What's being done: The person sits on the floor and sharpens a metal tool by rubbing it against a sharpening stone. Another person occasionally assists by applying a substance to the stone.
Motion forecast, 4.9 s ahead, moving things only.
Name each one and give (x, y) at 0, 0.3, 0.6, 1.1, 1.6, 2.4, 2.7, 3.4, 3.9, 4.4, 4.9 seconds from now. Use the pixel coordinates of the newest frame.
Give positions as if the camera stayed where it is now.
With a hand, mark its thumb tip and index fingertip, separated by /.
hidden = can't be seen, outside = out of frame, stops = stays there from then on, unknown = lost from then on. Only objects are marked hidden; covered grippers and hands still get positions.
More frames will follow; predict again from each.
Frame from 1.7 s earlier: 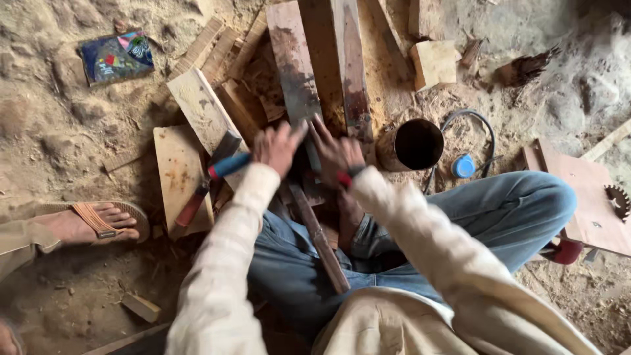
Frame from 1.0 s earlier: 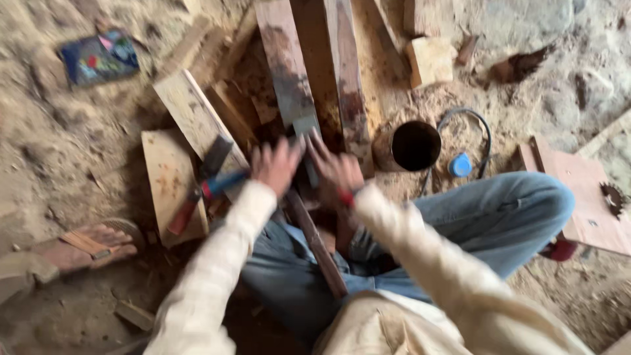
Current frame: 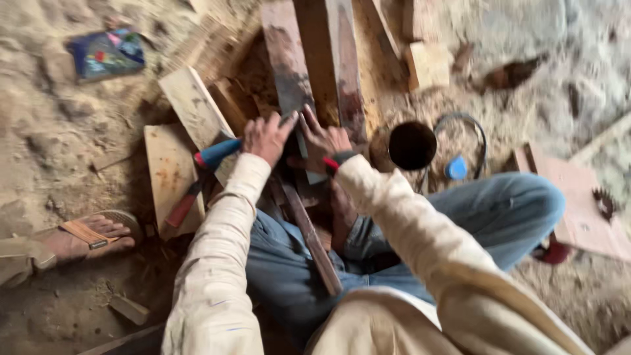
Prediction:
blue-handled chisel: (236, 146) (242, 180) (241, 172) (241, 196) (248, 190) (237, 183) (235, 156) (239, 190) (237, 167) (237, 157) (239, 154)
left hand: (276, 147)/(297, 131) (283, 160)/(300, 147) (284, 158)/(301, 147) (278, 164)/(299, 150) (286, 165)/(304, 153) (277, 164)/(300, 151) (277, 156)/(299, 142) (277, 167)/(302, 154) (278, 161)/(299, 145) stops
right hand: (315, 164)/(304, 128) (332, 161)/(309, 142) (333, 157)/(309, 141) (333, 171)/(312, 153) (324, 178)/(310, 149) (323, 171)/(307, 151) (315, 185)/(311, 141) (331, 178)/(308, 154) (322, 178)/(308, 139) (323, 176)/(311, 143) (320, 182)/(312, 143)

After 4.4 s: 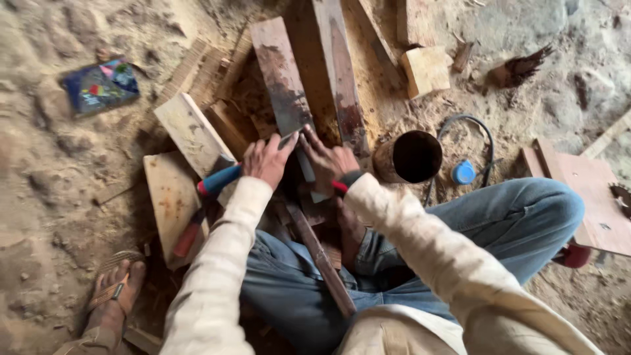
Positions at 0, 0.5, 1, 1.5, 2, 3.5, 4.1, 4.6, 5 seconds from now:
blue-handled chisel: (237, 171) (238, 168) (241, 177) (239, 168) (257, 236) (256, 203) (261, 203) (251, 186) (257, 210)
left hand: (278, 165)/(298, 147) (281, 168)/(301, 151) (281, 171)/(305, 153) (278, 149)/(296, 128) (306, 182)/(297, 150) (303, 172)/(307, 155) (310, 172)/(313, 152) (303, 166)/(307, 144) (303, 177)/(305, 154)
right hand: (325, 182)/(310, 150) (322, 188)/(310, 150) (324, 191)/(315, 149) (313, 164)/(320, 114) (325, 159)/(323, 160) (317, 222)/(319, 166) (312, 215)/(317, 160) (308, 213)/(314, 163) (312, 222)/(311, 165)

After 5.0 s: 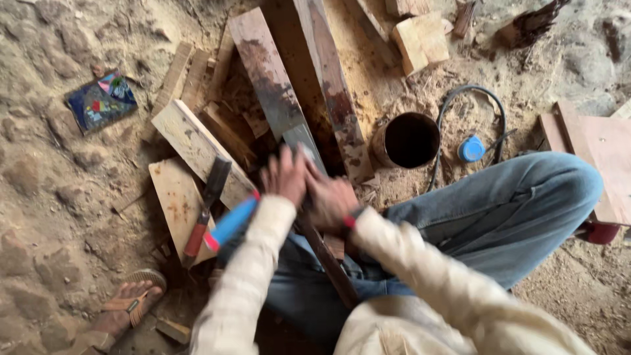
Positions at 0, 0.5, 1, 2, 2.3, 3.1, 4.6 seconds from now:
blue-handled chisel: (251, 203) (246, 182) (242, 179) (256, 206) (244, 173) (249, 184) (249, 194)
left hand: (298, 168)/(299, 143) (299, 158)/(299, 139) (295, 152)/(294, 133) (303, 168)/(303, 147) (297, 148)/(295, 127) (302, 155)/(298, 132) (300, 161)/(302, 138)
right hand: (306, 212)/(300, 156) (306, 206)/(305, 156) (311, 200)/(301, 148) (311, 208)/(303, 156) (308, 200)/(305, 152) (300, 204)/(305, 151) (311, 203)/(304, 148)

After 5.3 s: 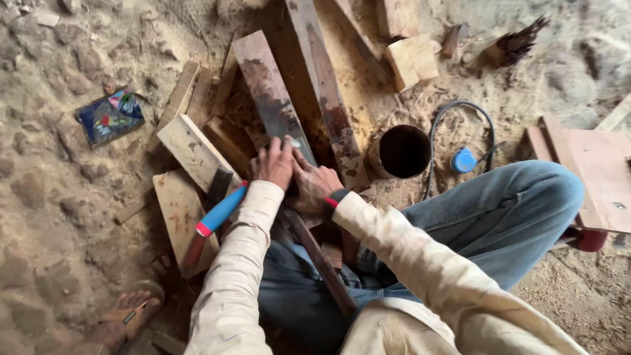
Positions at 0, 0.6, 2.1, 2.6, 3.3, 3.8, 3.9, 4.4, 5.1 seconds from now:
blue-handled chisel: (242, 191) (246, 209) (255, 219) (241, 202) (289, 190) (239, 238) (239, 236) (253, 213) (253, 199)
left hand: (295, 172)/(293, 150) (293, 169)/(294, 146) (302, 178)/(301, 156) (291, 167)/(291, 150) (295, 175)/(303, 180) (305, 180)/(309, 185) (306, 178)/(306, 182) (292, 184)/(304, 160) (287, 179)/(296, 160)
right hand: (302, 217)/(296, 166) (311, 218)/(298, 164) (311, 224)/(303, 173) (295, 218)/(288, 159) (312, 179)/(308, 164) (320, 182)/(323, 166) (323, 180)/(326, 166) (320, 160)/(326, 156) (323, 196)/(316, 170)

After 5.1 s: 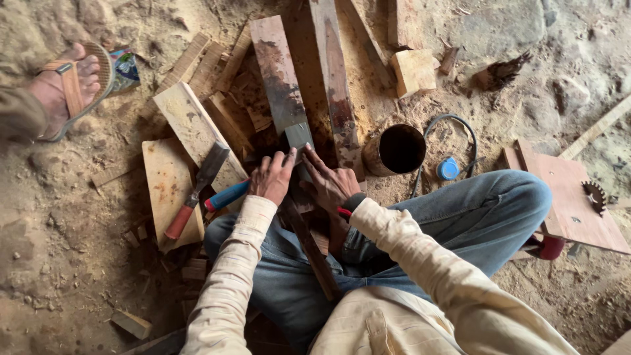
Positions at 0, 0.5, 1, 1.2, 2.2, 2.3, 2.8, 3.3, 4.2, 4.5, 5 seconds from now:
blue-handled chisel: (246, 186) (243, 179) (248, 197) (240, 170) (252, 208) (251, 207) (242, 201) (242, 188) (239, 180) (234, 171) (235, 168)
left hand: (282, 171)/(293, 154) (280, 171)/(296, 152) (285, 182)/(303, 162) (273, 171)/(290, 146) (306, 174)/(303, 148) (305, 173)/(303, 149) (300, 167)/(296, 150) (292, 172)/(297, 153) (287, 167)/(291, 149) (286, 162)/(289, 144) (286, 162)/(291, 142)
right hand: (314, 193)/(311, 166) (321, 185)/(307, 158) (304, 209)/(306, 165) (313, 191)/(306, 154) (315, 157)/(317, 148) (315, 157)/(318, 151) (317, 167)/(325, 158) (314, 201)/(304, 170) (295, 211)/(299, 157) (294, 205)/(296, 157) (295, 201)/(296, 151)

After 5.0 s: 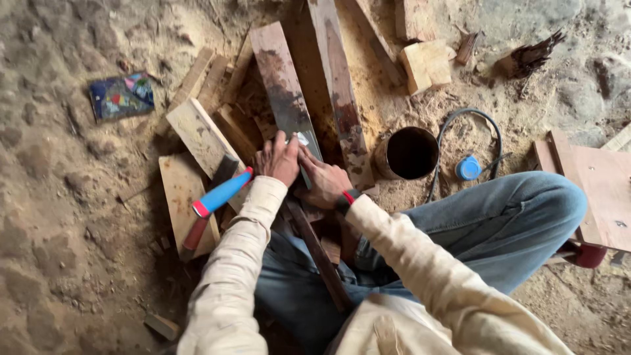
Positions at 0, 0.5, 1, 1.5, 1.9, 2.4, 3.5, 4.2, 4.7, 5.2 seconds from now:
blue-handled chisel: (245, 176) (233, 183) (251, 204) (253, 216) (252, 217) (249, 188) (254, 237) (258, 243) (257, 244) (254, 236)
left hand: (295, 166)/(300, 145) (280, 152)/(286, 140) (306, 166)/(288, 156) (285, 195)/(307, 177) (286, 193)/(309, 175) (275, 165)/(281, 143) (310, 206)/(303, 172) (319, 211)/(309, 186) (321, 215)/(313, 191) (310, 215)/(309, 191)
right hand: (305, 205)/(304, 155) (301, 187)/(293, 147) (322, 197)/(315, 172) (336, 195)/(317, 174) (337, 192)/(313, 174) (312, 159)/(316, 123) (320, 176)/(328, 170) (331, 177)/(321, 177) (335, 174)/(326, 179) (328, 186)/(324, 182)

